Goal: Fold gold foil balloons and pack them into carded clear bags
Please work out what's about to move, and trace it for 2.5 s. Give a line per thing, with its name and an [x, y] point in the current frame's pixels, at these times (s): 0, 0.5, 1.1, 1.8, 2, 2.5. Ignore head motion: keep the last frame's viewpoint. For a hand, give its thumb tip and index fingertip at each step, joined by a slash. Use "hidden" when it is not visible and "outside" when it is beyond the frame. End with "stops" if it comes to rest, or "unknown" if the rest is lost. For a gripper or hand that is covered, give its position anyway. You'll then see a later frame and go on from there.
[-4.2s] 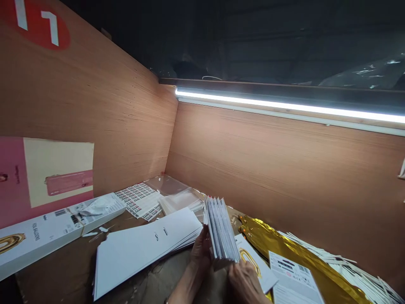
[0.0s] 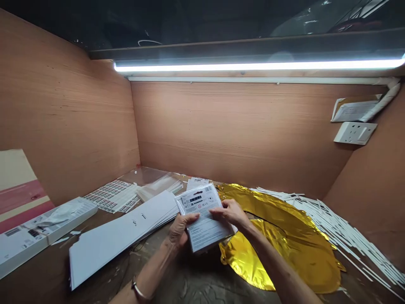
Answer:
thick stack of carded balloon packets: [201, 221] [183, 222] [193, 224] [200, 210] [201, 211] [196, 216]
carded packet with gold zero picture: hidden [218, 219] [207, 222] hidden hidden hidden
left hand: [198, 213]/[198, 200] [178, 217]/[176, 205] [190, 214]/[195, 207] [197, 222]/[186, 209] [201, 214]/[195, 214] [184, 210]/[183, 209]
right hand: [215, 207]/[219, 210] [223, 220]/[229, 205] [210, 222]/[210, 210] [207, 226]/[211, 215] [201, 217]/[199, 210] [201, 222]/[203, 193]

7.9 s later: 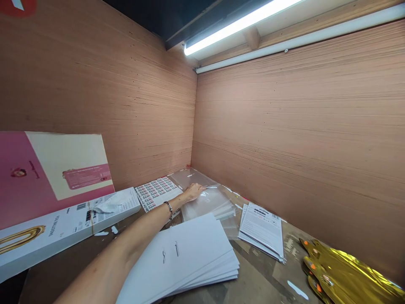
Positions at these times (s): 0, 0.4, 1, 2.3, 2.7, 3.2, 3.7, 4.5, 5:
clear plastic bag: [206, 193] [201, 185] outside outside outside outside outside hidden outside
left hand: [204, 187]/[202, 195] [201, 178]/[200, 183] unknown

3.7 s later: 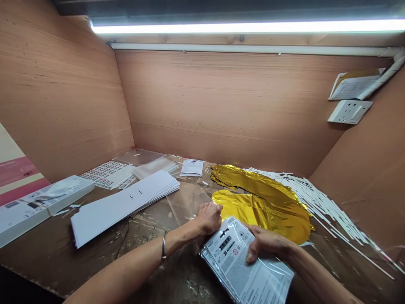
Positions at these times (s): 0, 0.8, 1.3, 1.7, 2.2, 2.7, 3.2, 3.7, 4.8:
thick stack of carded balloon packets: [246, 264] [242, 270] [243, 262] [248, 267] [250, 266] [241, 249] [232, 231] stops
clear plastic bag: [190, 208] [214, 250] [199, 200] [203, 200] [208, 208] [208, 181] [215, 159] [223, 162] [221, 159]
left hand: [218, 217]/[219, 216] [228, 229]/[226, 229] [202, 241]/[208, 235] [209, 243]/[209, 241] [209, 240]/[207, 243] [200, 224]/[207, 223] [198, 204]/[202, 202] [197, 216]/[194, 185] [197, 209]/[195, 204]
right hand: [253, 263]/[229, 232] [244, 269]/[224, 236] [253, 262]/[227, 231] [258, 267]/[230, 232] [262, 268]/[232, 229] unknown

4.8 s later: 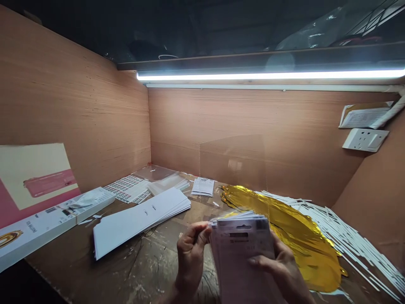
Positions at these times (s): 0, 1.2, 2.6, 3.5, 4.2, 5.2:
thick stack of carded balloon packets: [246, 258] [215, 243] [212, 226] [211, 211] [217, 215] [209, 207]
clear plastic bag: [234, 182] [224, 207] [212, 224] [211, 214] [217, 221] [209, 216]
left hand: [211, 230]/[210, 225] [201, 249]/[204, 230] [203, 236]/[204, 207] [205, 200]/[208, 202] [226, 246]/[220, 243] unknown
right hand: [254, 256]/[250, 229] [233, 239]/[235, 214] [222, 243]/[218, 222] [224, 206]/[222, 211] [226, 207]/[229, 207] [217, 218]/[215, 219]

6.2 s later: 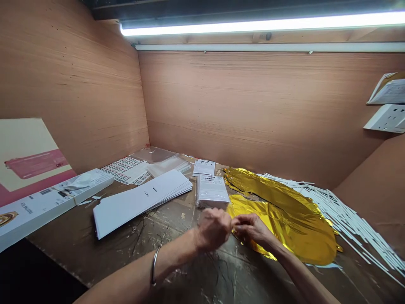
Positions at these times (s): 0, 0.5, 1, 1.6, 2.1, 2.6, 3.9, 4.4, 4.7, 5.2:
left hand: [231, 218]/[224, 219] [223, 201]/[220, 189] [224, 201]/[221, 189] unknown
right hand: [236, 227]/[232, 226] [237, 226]/[236, 231] [254, 252]/[250, 252] [237, 233]/[235, 233] [237, 232]/[239, 239] [236, 232]/[231, 226] [239, 228]/[237, 234] unknown

